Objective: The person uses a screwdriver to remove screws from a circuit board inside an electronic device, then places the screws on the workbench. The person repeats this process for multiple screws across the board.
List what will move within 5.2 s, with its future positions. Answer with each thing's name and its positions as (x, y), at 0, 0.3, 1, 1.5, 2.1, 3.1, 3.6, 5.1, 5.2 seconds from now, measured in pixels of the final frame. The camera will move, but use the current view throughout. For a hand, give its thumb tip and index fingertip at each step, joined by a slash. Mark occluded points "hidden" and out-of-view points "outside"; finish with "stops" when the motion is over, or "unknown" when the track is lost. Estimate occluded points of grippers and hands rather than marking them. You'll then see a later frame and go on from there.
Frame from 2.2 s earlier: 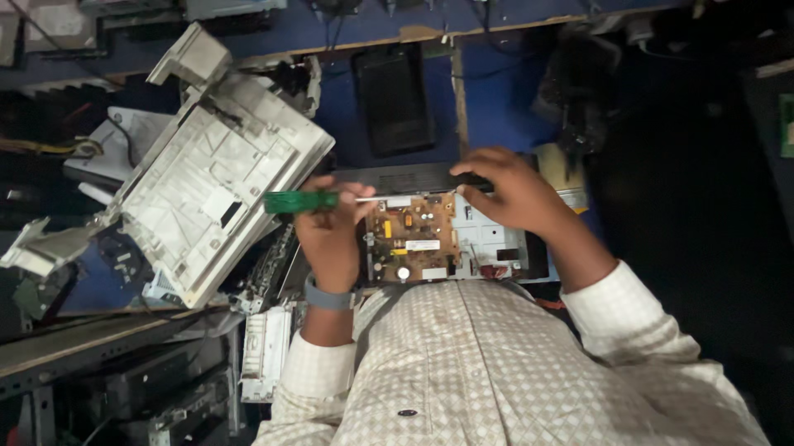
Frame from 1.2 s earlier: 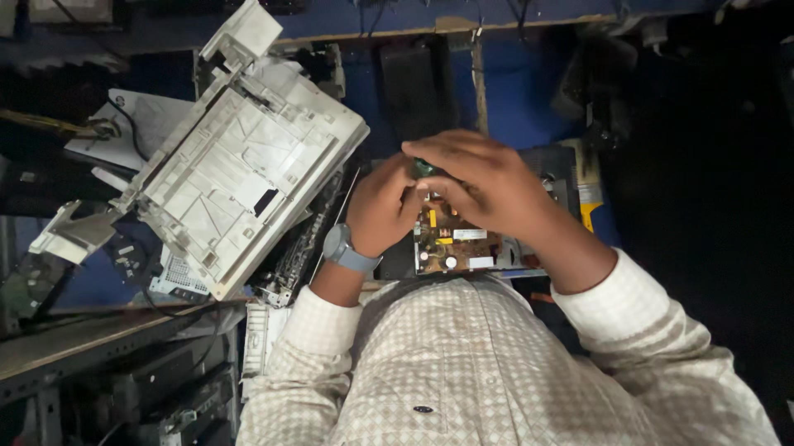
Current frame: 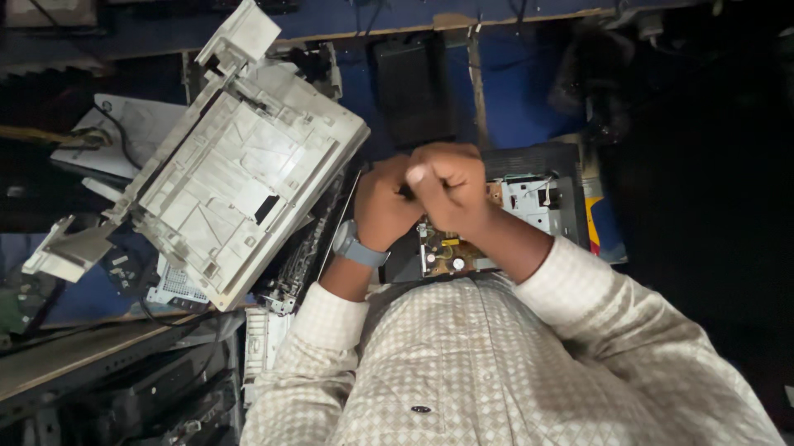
green-handled screwdriver: hidden hidden hidden (417, 193) (425, 194) (436, 187) (441, 183) hidden (435, 169)
left hand: (435, 185)/(425, 173) (434, 187)/(434, 173) (444, 193)/(438, 170) (445, 198)/(435, 186) (449, 201)/(444, 191) (461, 201)/(458, 183) (457, 196)/(460, 181) (452, 190)/(451, 178) (451, 189)/(454, 180)
right hand: (413, 164)/(426, 187) (452, 108)/(467, 151) (420, 190)/(417, 159) (452, 191)/(442, 174) (445, 219)/(438, 177) (460, 201)/(441, 174) (447, 202)/(460, 154) (460, 196)/(420, 174) (475, 185)/(438, 139)

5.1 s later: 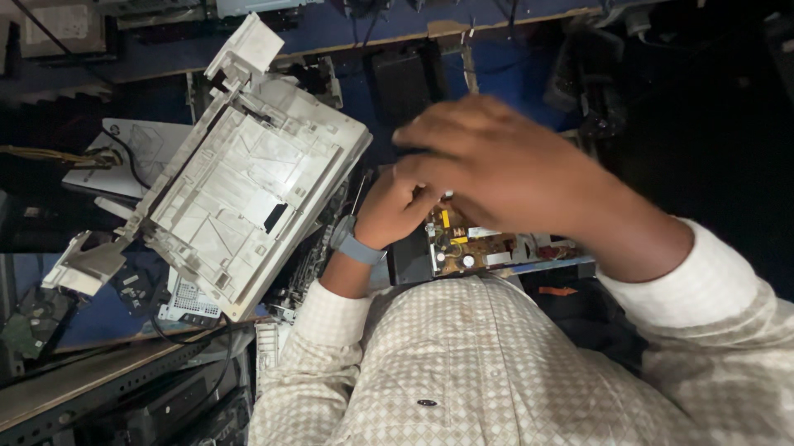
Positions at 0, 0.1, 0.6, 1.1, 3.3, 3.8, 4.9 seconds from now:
green-handled screwdriver: hidden (427, 168) (405, 169) (382, 184) hidden (560, 247) (411, 233)
left hand: (446, 187)/(444, 175) (444, 185)/(446, 176) (432, 178)/(435, 171) (417, 193)/(421, 178) (550, 273)/(553, 269) (525, 262)/(527, 254) (408, 250)/(407, 232)
right hand: (452, 191)/(410, 172) (466, 179)/(425, 137) (466, 183)/(457, 152) (432, 217)/(429, 183) (581, 281)/(586, 266) (586, 272)/(608, 231) (418, 252)/(411, 212)

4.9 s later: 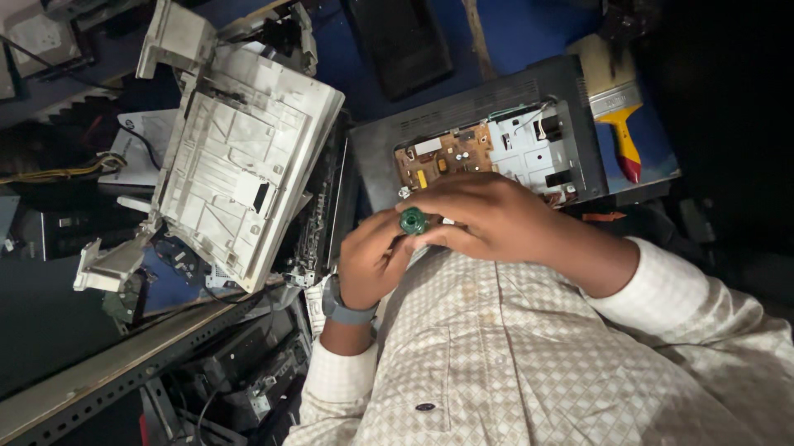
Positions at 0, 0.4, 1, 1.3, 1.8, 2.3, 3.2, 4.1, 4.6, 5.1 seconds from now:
green-handled screwdriver: (414, 222) (490, 185) (637, 152) (688, 158) (594, 160) (493, 169) (498, 160) (524, 146) (502, 174) (505, 169)
left hand: (417, 236)/(413, 217) (366, 221)/(362, 207) (378, 199)/(376, 190) (371, 165)/(378, 144) (388, 164)/(387, 154) (392, 166)/(389, 152) (392, 169)/(390, 154) (394, 173)/(396, 156) (399, 174)/(399, 159) (403, 173)/(401, 159)
right hand: (422, 246)/(405, 206) (493, 201)/(488, 156) (679, 147)/(672, 124) (740, 131)/(698, 121) (581, 171)/(582, 158) (490, 185)/(493, 173) (495, 181)/(499, 173) (517, 170)/(509, 153) (506, 193)/(507, 169) (505, 192)/(506, 170)

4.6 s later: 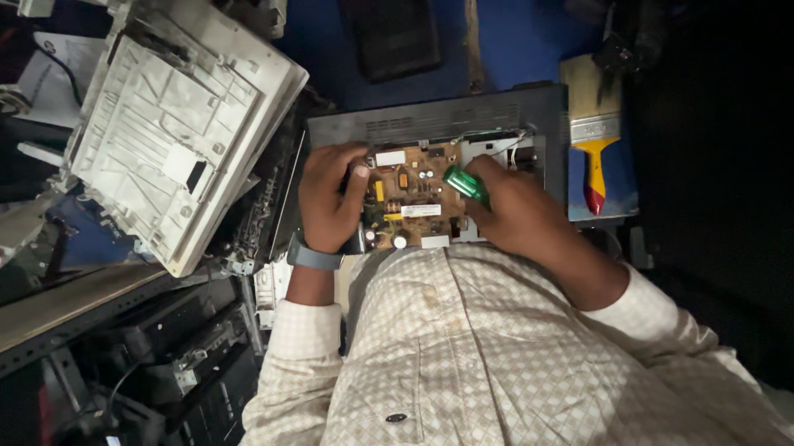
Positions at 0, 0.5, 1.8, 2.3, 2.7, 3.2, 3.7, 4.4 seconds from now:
green-handled screwdriver: (466, 185) (470, 180) (635, 159) (575, 209) (530, 237) (454, 192) (429, 177) (452, 168)
left hand: (363, 167)/(365, 151) (367, 167)/(367, 151) (360, 200)/(355, 182) (428, 246)/(428, 232) (496, 254)/(491, 203) (449, 223)/(448, 193) (428, 211)/(428, 187) (449, 225)/(445, 196)
right hand: (468, 204)/(473, 181) (467, 203)/(472, 182) (633, 157)/(619, 136) (557, 224)/(544, 197) (498, 260)/(522, 223) (704, 181)/(708, 173) outside outside

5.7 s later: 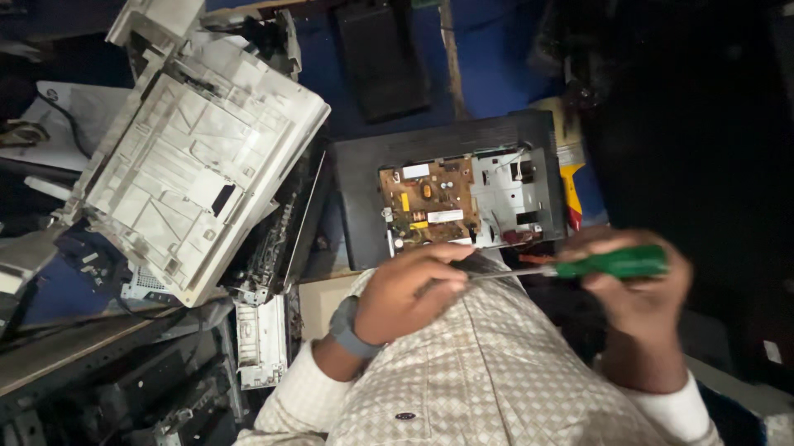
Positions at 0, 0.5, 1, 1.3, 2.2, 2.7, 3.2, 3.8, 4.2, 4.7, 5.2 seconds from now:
green-handled screwdriver: (583, 266) (569, 262) (552, 244) (550, 230) (436, 160) (383, 151) (384, 153) (394, 168) (397, 161) (401, 155) hidden
left hand: (458, 287)/(456, 279) (420, 249)/(420, 238) (416, 251)/(416, 243) (423, 253)/(416, 244) (400, 181)/(396, 174) (388, 176)/(389, 165) (388, 180)/(391, 166) (377, 187)/(382, 166) (386, 178)/(395, 167) (395, 173)/(392, 160) (408, 168)/(396, 153)
right hand: (584, 277)/(588, 249) (587, 277)/(598, 245) (582, 260)/(586, 234) (580, 240)/(580, 224) (418, 194)/(422, 137) (373, 180)/(354, 130) (373, 184)/(357, 134) (371, 199)/(389, 155) (366, 189)/(393, 145) (380, 178)/(413, 140) (381, 160)/(414, 136)

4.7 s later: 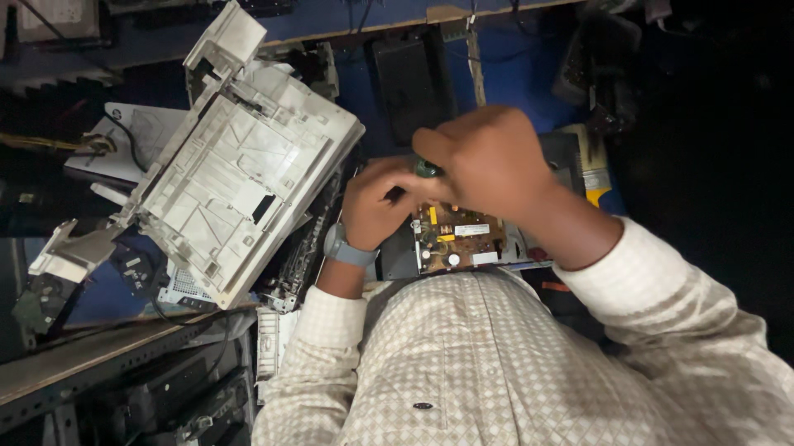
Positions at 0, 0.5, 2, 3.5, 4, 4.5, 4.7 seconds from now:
green-handled screwdriver: (426, 167) hidden hidden (384, 184) (379, 185) (390, 202) (394, 205)
left hand: (418, 185)/(415, 173) (430, 180)/(420, 166) (428, 180)/(427, 154) (390, 183)/(381, 162) (383, 186)/(375, 165) (389, 202)/(386, 179) (390, 205)/(388, 182)
right hand: (406, 186)/(437, 153) (408, 169)/(439, 149) (414, 185)/(409, 156) outside outside (626, 215)/(625, 213) (516, 246)/(516, 236)

